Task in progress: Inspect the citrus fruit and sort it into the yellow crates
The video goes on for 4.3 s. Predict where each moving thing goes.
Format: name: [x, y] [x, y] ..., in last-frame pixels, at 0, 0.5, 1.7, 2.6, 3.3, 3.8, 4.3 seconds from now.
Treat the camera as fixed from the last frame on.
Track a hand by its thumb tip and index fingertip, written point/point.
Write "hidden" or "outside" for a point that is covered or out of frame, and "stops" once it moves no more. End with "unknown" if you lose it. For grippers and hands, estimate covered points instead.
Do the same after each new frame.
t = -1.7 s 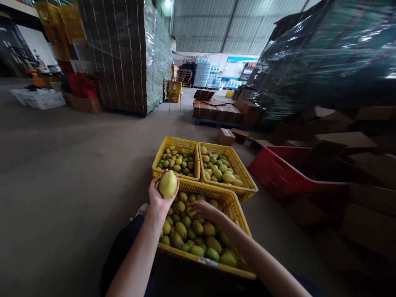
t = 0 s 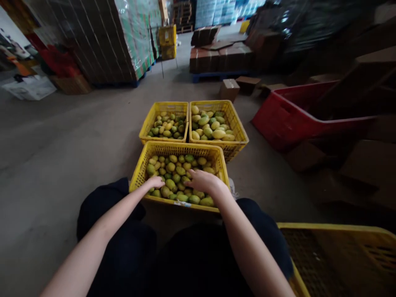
yellow citrus fruit: hidden hidden [164, 176] [203, 149] [222, 157] [227, 161] [232, 164]
left hand: [163, 171]/[164, 172] [156, 179]/[152, 180] [165, 180]/[165, 171] [147, 195]/[148, 193] [180, 192]/[178, 191] [179, 185]/[184, 176] [180, 180]/[184, 172]
right hand: [184, 184]/[186, 177] [180, 182]/[183, 175] [174, 167]/[180, 164] [212, 140]/[204, 142] [233, 147]/[223, 148] [236, 152]/[225, 151] [240, 153]/[230, 155]

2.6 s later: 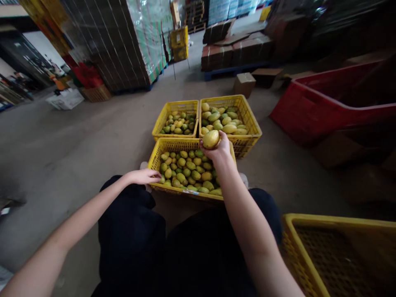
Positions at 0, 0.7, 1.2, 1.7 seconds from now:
yellow citrus fruit: [211, 139] [230, 146] [234, 149] [239, 152]
left hand: [160, 180]/[162, 180] [191, 183]/[190, 183] [191, 178]/[197, 170] [192, 173]/[197, 166]
right hand: [219, 130]/[212, 132] [240, 136]/[231, 137] [244, 140]/[232, 140] [248, 141]/[238, 143]

